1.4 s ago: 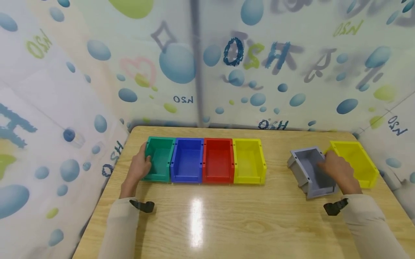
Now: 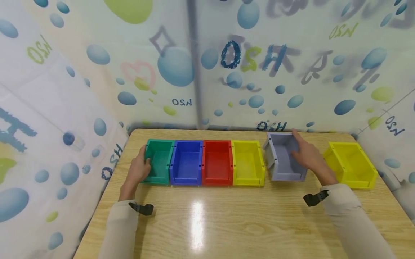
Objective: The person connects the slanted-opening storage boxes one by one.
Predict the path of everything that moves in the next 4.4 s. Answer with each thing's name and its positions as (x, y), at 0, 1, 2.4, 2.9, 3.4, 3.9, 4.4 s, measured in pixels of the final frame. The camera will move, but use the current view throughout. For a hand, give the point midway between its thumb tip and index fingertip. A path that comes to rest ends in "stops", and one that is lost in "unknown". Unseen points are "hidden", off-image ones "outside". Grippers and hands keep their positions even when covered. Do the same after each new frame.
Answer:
gray storage box: (285, 157) (282, 156) (280, 158) (280, 159) (279, 160) (279, 163) (279, 164)
right hand: (289, 140) (286, 140) (259, 143) (257, 144) (256, 145) (255, 147) (254, 149)

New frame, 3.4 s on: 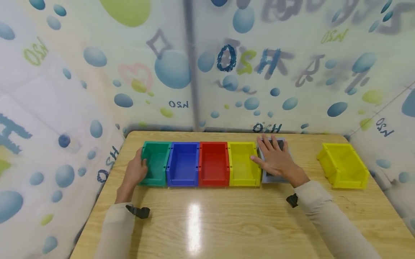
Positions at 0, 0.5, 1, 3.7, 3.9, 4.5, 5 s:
yellow storage box: (343, 165) (343, 165) (343, 165) hidden (330, 167) (311, 156) (307, 156)

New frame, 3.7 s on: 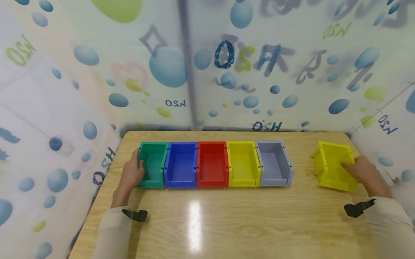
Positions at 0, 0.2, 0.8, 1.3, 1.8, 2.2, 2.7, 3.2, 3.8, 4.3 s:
yellow storage box: hidden (332, 166) (312, 156) (308, 155) (307, 158) (305, 161) stops

